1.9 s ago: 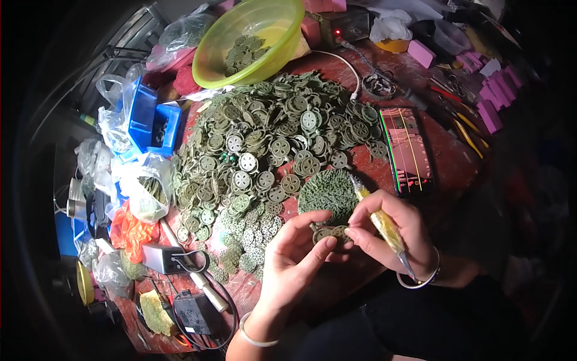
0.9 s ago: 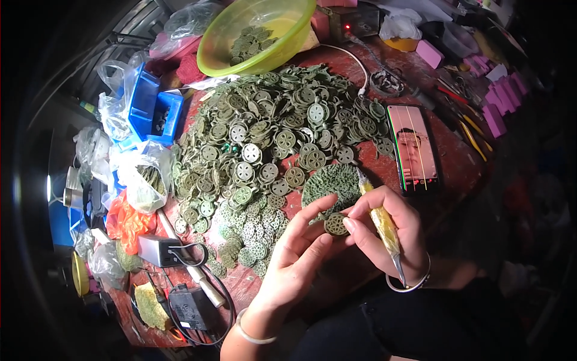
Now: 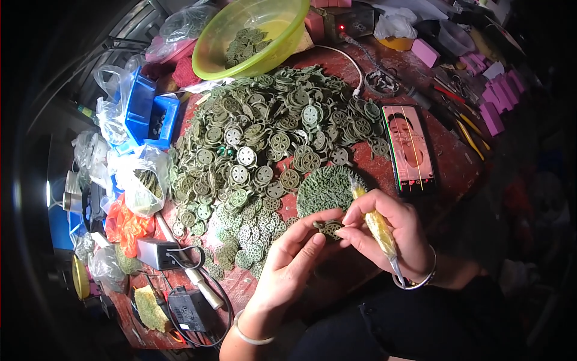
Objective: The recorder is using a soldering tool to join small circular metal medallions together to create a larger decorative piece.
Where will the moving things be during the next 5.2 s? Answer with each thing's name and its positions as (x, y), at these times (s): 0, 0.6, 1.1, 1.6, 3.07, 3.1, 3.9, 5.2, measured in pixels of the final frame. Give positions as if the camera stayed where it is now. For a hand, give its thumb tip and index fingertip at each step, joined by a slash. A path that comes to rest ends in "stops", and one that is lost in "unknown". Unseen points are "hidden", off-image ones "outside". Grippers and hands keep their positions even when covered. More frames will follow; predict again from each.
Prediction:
yellow tape-wrapped soldering pen: (379, 229) (371, 232) (365, 235) (374, 231) (370, 236) (369, 236) (372, 233) (379, 266)
left hand: (320, 234)/(334, 211) (321, 237)/(335, 214) (323, 243)/(331, 220) (322, 233)/(335, 221) (324, 236)/(329, 205) (324, 236)/(329, 205) (329, 242)/(334, 206) (334, 242)/(329, 205)
right hand: (344, 231)/(351, 218) (346, 234)/(348, 223) (350, 233)/(350, 229) (341, 239)/(348, 225) (351, 243)/(348, 233) (350, 241)/(349, 233) (353, 239)/(349, 229) (345, 260)/(343, 237)

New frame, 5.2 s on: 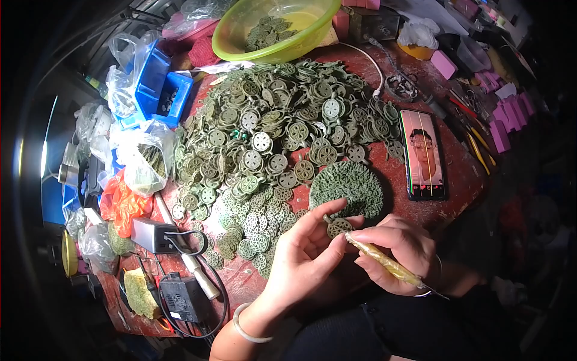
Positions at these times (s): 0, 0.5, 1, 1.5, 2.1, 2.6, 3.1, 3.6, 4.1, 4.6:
yellow tape-wrapped soldering pen: (391, 264) (406, 242) (387, 231) (404, 223) (417, 228) (415, 225) (422, 236) (347, 181) (344, 173) (352, 197)
round olive-green medallion: (338, 228) (338, 225) (342, 226) (340, 226) (338, 228) (335, 228) (345, 238) (354, 248) (363, 257) hidden
round olive-green medallion: (304, 171) (304, 171) (304, 171) (304, 171) (304, 171) (304, 171) (304, 171) (300, 187) (295, 209) (299, 246)
small green lattice disc: (338, 228) (338, 224) (342, 226) (340, 225) (338, 226) (335, 226) (345, 237) (354, 247) (363, 257) hidden
left hand: (345, 238)/(343, 200) (334, 228)/(339, 201) (339, 233)/(344, 212) (336, 232)/(338, 217) (328, 231)/(340, 215) (328, 230)/(338, 215) (364, 262)/(361, 247) (360, 261)/(355, 253) (264, 189)/(279, 188) (286, 216)/(310, 226)
right hand: (356, 257)/(359, 232) (378, 240)/(373, 219) (359, 235)/(361, 217) (374, 222)/(371, 205) (398, 235)/(382, 216) (404, 227)/(387, 212) (392, 230)/(392, 219) (326, 178)/(319, 166) (305, 203)/(305, 186) (310, 234)/(310, 215)

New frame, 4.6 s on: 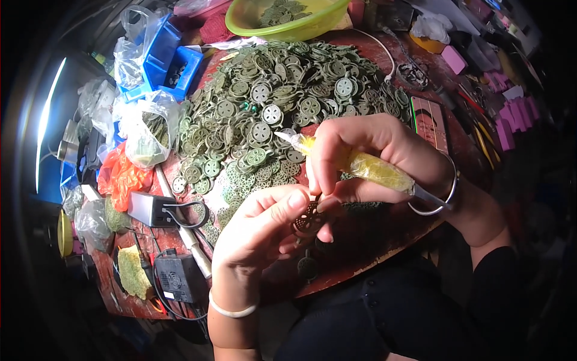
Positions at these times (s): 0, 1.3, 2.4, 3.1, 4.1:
yellow tape-wrapped soldering pen: (368, 168) (398, 196) (404, 212) (409, 210) (408, 219)
round olive-green medallion: (308, 219) (332, 196) (330, 199) (335, 200) (345, 207)
small green lattice disc: hidden (348, 196) (357, 205) (360, 203) (368, 207)
left hand: (296, 187)/(319, 201) (330, 202)/(326, 203) (340, 208)/(337, 200) (337, 207)/(343, 199) (345, 213)/(356, 206)
right hand: (322, 204)/(324, 184) (354, 197)/(366, 186) (366, 214)/(381, 203) (371, 206)/(382, 198) (371, 215)/(387, 207)

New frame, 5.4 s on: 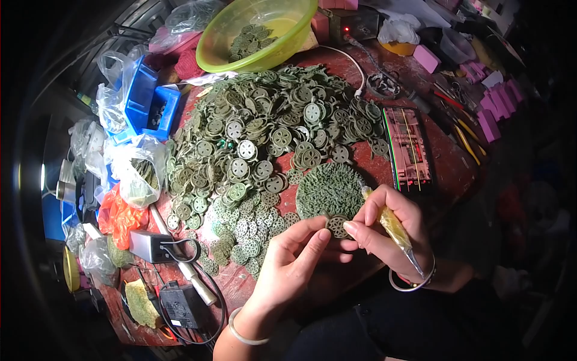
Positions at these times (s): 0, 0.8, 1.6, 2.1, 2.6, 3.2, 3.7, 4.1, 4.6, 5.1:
yellow tape-wrapped soldering pen: (394, 228) (393, 228) (437, 162) (451, 179) (318, 204) (261, 158) (312, 207) (442, 166) (373, 234) (380, 235)
round olive-green medallion: (336, 227) (339, 228) (302, 223) (258, 298) (262, 302) (262, 302) (262, 302) (262, 302) hidden hidden
round olive-green medallion: (274, 183) (274, 183) (274, 183) (274, 183) hidden hidden hidden hidden (341, 222) (348, 222)
small green lattice disc: (338, 227) (340, 228) (302, 221) (258, 297) (262, 302) (262, 302) (262, 302) (262, 302) hidden hidden
left hand: (328, 232)/(334, 222) (323, 237)/(334, 228) (289, 226)/(296, 228) (261, 303)/(248, 297) (262, 250)/(250, 238) (243, 244)/(243, 235) (253, 217)/(248, 211) (262, 199)/(253, 196) (268, 212)/(261, 204) (270, 213)/(261, 206)
right hand: (351, 226)/(369, 222) (349, 227)/(370, 222) (423, 148)/(431, 141) (426, 159)/(435, 154) (308, 199)/(303, 186) (272, 186)/(265, 174) (303, 194)/(311, 184) (434, 152)/(440, 148) (352, 232)/(362, 221) (352, 234)/(365, 224)

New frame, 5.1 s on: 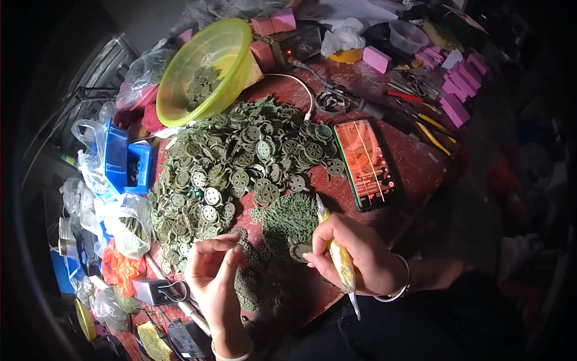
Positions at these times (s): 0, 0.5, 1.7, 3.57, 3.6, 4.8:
yellow tape-wrapped soldering pen: (340, 256) (340, 238) (320, 241) (328, 237) stops
round olive-green medallion: (301, 252) (277, 251) (264, 253) (272, 254) (272, 254) (277, 250)
small green lattice disc: hidden hidden (278, 241) (284, 252) (284, 251) (285, 245)
left hand: (241, 250)/(231, 246) (272, 255)/(274, 253) (257, 249)/(266, 252) (274, 255)/(282, 252) (275, 255)/(283, 251) (269, 251)/(287, 250)
right hand: (314, 259)/(321, 250) (304, 238)/(313, 230) (295, 241)/(296, 233) (299, 248)/(307, 236) (299, 247)/(306, 235) (294, 245)/(301, 229)

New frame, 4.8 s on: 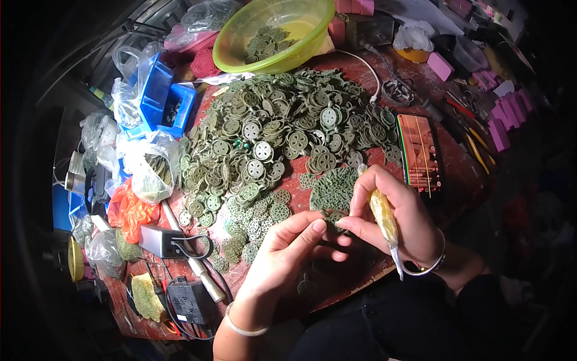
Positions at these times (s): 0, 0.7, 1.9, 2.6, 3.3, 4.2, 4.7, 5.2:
yellow tape-wrapped soldering pen: (382, 215) (387, 209) (384, 251) (388, 249) (394, 221) (391, 220) (447, 174) (386, 228)
round olive-green medallion: (333, 219) (339, 229) (325, 226) (326, 227) (322, 224) (326, 219) (323, 216) (325, 210)
small green lattice disc: (334, 218) (339, 229) (325, 226) (326, 227) (321, 224) (325, 218) (322, 215) (323, 209)
left hand: (316, 220)/(333, 224) (325, 231)/(338, 232) (330, 232)/(323, 232) (330, 232)/(334, 230) (322, 227)/(332, 225) (317, 223)/(333, 220) (323, 225)/(319, 220) (301, 217)/(314, 209)
right hand: (345, 219)/(358, 203) (342, 223)/(359, 204) (341, 248)/(347, 226) (345, 249)/(347, 226) (368, 222)/(361, 208) (362, 219)/(354, 206) (440, 147)/(437, 134) (357, 223)/(361, 213)

